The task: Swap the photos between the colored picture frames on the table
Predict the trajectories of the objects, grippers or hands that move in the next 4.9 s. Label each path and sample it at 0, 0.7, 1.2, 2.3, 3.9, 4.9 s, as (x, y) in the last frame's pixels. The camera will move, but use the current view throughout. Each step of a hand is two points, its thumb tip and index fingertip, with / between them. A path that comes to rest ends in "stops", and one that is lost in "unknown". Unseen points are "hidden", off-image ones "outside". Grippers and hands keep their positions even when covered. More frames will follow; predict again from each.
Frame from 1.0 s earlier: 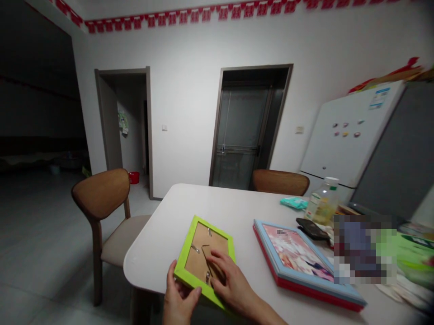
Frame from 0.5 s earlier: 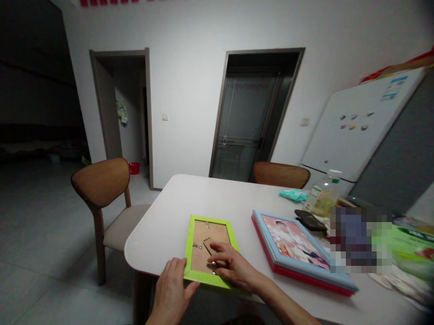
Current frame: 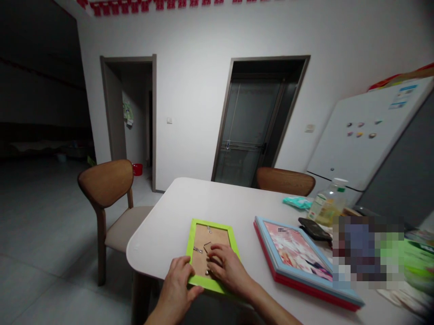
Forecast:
lime green picture frame: (212, 255) (212, 252) (212, 250) (214, 248) (214, 248) (221, 239)
brown backing board with stand: (211, 252) (208, 248) (210, 251) (214, 243) (165, 238) (162, 237)
right hand: (208, 262)/(206, 258) (211, 227)/(209, 229) (214, 232)/(210, 228) (222, 248)/(217, 244) unknown

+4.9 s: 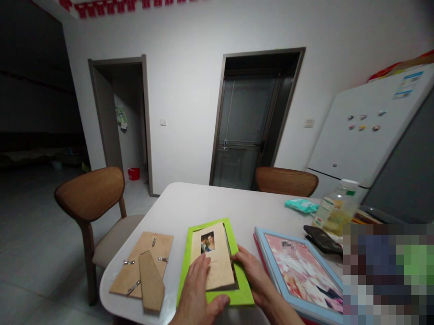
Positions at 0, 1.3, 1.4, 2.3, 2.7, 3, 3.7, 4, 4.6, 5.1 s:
brown backing board with stand: (144, 265) (144, 265) (144, 265) (144, 265) (144, 265) (144, 265) (133, 275) (189, 261) (208, 263) (208, 259)
photo of girl in dress with beige card: (211, 257) (175, 261) (174, 257) (214, 264) (210, 263) (210, 263) (210, 267) (210, 267) hidden hidden
left hand: (219, 297)/(211, 261) (164, 304)/(178, 266) (164, 292)/(177, 259) (195, 288)/(198, 266) (200, 292)/(202, 272) (199, 288)/(205, 277) (120, 309)/(125, 285) (175, 291)/(178, 272) (204, 302)/(206, 286) (202, 309)/(204, 283)
right hand: (230, 258)/(222, 244) (189, 254)/(189, 241) (187, 248)/(190, 234) (226, 254)/(221, 245) (224, 251)/(220, 244) (224, 258)/(224, 248) (145, 296)/(143, 269) (207, 287)/(198, 267) (225, 292)/(217, 273) (212, 301)/(203, 292)

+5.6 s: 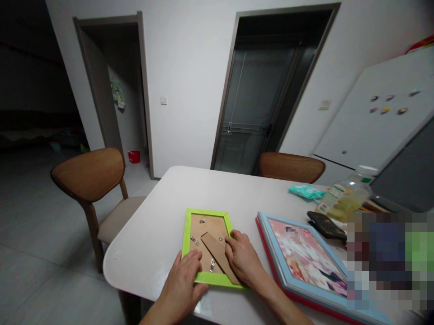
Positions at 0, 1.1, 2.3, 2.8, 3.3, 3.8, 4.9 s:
lime green picture frame: (211, 246) (210, 248) (258, 231) (325, 251) (295, 242) (218, 197) (228, 204)
brown backing board with stand: (210, 245) (209, 246) (238, 229) hidden hidden hidden hidden
photo of girl in dress with beige card: hidden hidden (259, 229) (321, 247) (293, 240) (217, 195) (228, 200)
light blue picture frame: (306, 256) (306, 256) (306, 256) (306, 256) (288, 275) (214, 214) (219, 195)
red picture frame: (297, 294) (297, 294) (297, 294) (297, 294) (278, 280) (213, 220) (215, 211)
left hand: (203, 287)/(204, 259) (200, 289)/(203, 260) (245, 261)/(227, 226) (299, 270)/(288, 241) (268, 273)/(258, 239) (201, 216)/(203, 201) (211, 165)/(223, 190)
right hand: (228, 242)/(224, 243) (200, 232)/(198, 233) (259, 238)/(243, 235) (341, 247)/(333, 248) (332, 269)/(313, 255) (235, 206)/(229, 204) (250, 171)/(240, 194)

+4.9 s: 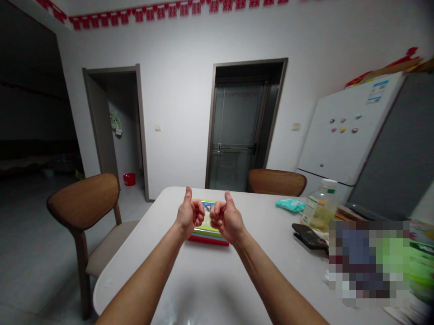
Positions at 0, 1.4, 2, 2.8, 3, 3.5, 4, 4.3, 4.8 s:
lime green picture frame: (208, 219) (211, 293) (211, 273) stops
brown backing board with stand: hidden (211, 292) (210, 271) stops
left hand: (193, 187)/(204, 208) outside (236, 324)/(239, 302) (191, 289)/(189, 264) (186, 290)/(189, 265) (184, 292)/(187, 265) stops
right hand: (225, 191)/(218, 210) (239, 268)/(233, 251) (231, 262)/(229, 250) (193, 266)/(193, 266) (193, 263)/(193, 265) (202, 268)/(197, 265) (208, 292)/(204, 293) (206, 253)/(203, 251) (203, 243)/(201, 244)

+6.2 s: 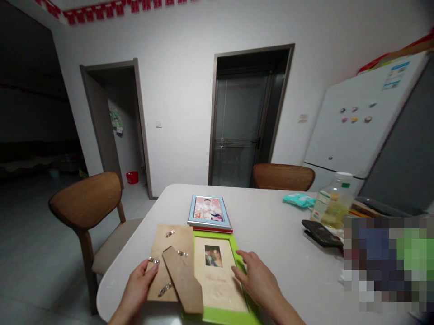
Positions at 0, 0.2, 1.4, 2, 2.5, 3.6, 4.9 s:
lime green picture frame: (219, 274) (218, 271) (228, 264) (220, 265) (216, 270) stops
brown backing board with stand: (173, 264) (160, 270) (152, 270) stops
photo of girl in dress with beige card: (218, 273) (218, 273) (187, 276) (194, 278) (192, 278) (187, 252) (225, 275)
left hand: (163, 263)/(165, 265) (147, 268)/(148, 267) (168, 285)/(166, 267) (180, 309)/(183, 285) (174, 317)/(192, 290) (174, 267)/(175, 251) outside/(220, 298)
right hand: (235, 266)/(235, 251) (243, 272)/(239, 252) (248, 269)/(248, 255) (249, 271)/(249, 258) (232, 267)/(229, 255) (207, 262)/(203, 254) (239, 260)/(232, 254)

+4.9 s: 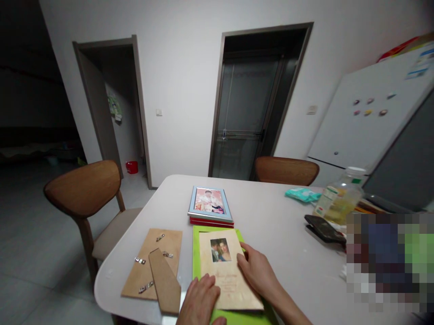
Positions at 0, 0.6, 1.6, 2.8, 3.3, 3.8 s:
lime green picture frame: (224, 274) (224, 274) (224, 274) (214, 262) (215, 261) (222, 269)
brown backing board with stand: (155, 264) (155, 264) (205, 270) (213, 261) (214, 259) (216, 265)
photo of girl in dress with beige card: (226, 268) (222, 271) (231, 248) hidden hidden hidden
left hand: (217, 319)/(220, 291) (213, 324)/(214, 289) (197, 310)/(195, 277) (201, 313)/(204, 293) (202, 313)/(203, 290) (203, 315)/(202, 297)
right hand: (240, 253)/(233, 247) (237, 257)/(235, 251) (235, 301)/(219, 274) (232, 295)/(217, 280) (221, 313)/(210, 296) (221, 250)/(216, 250)

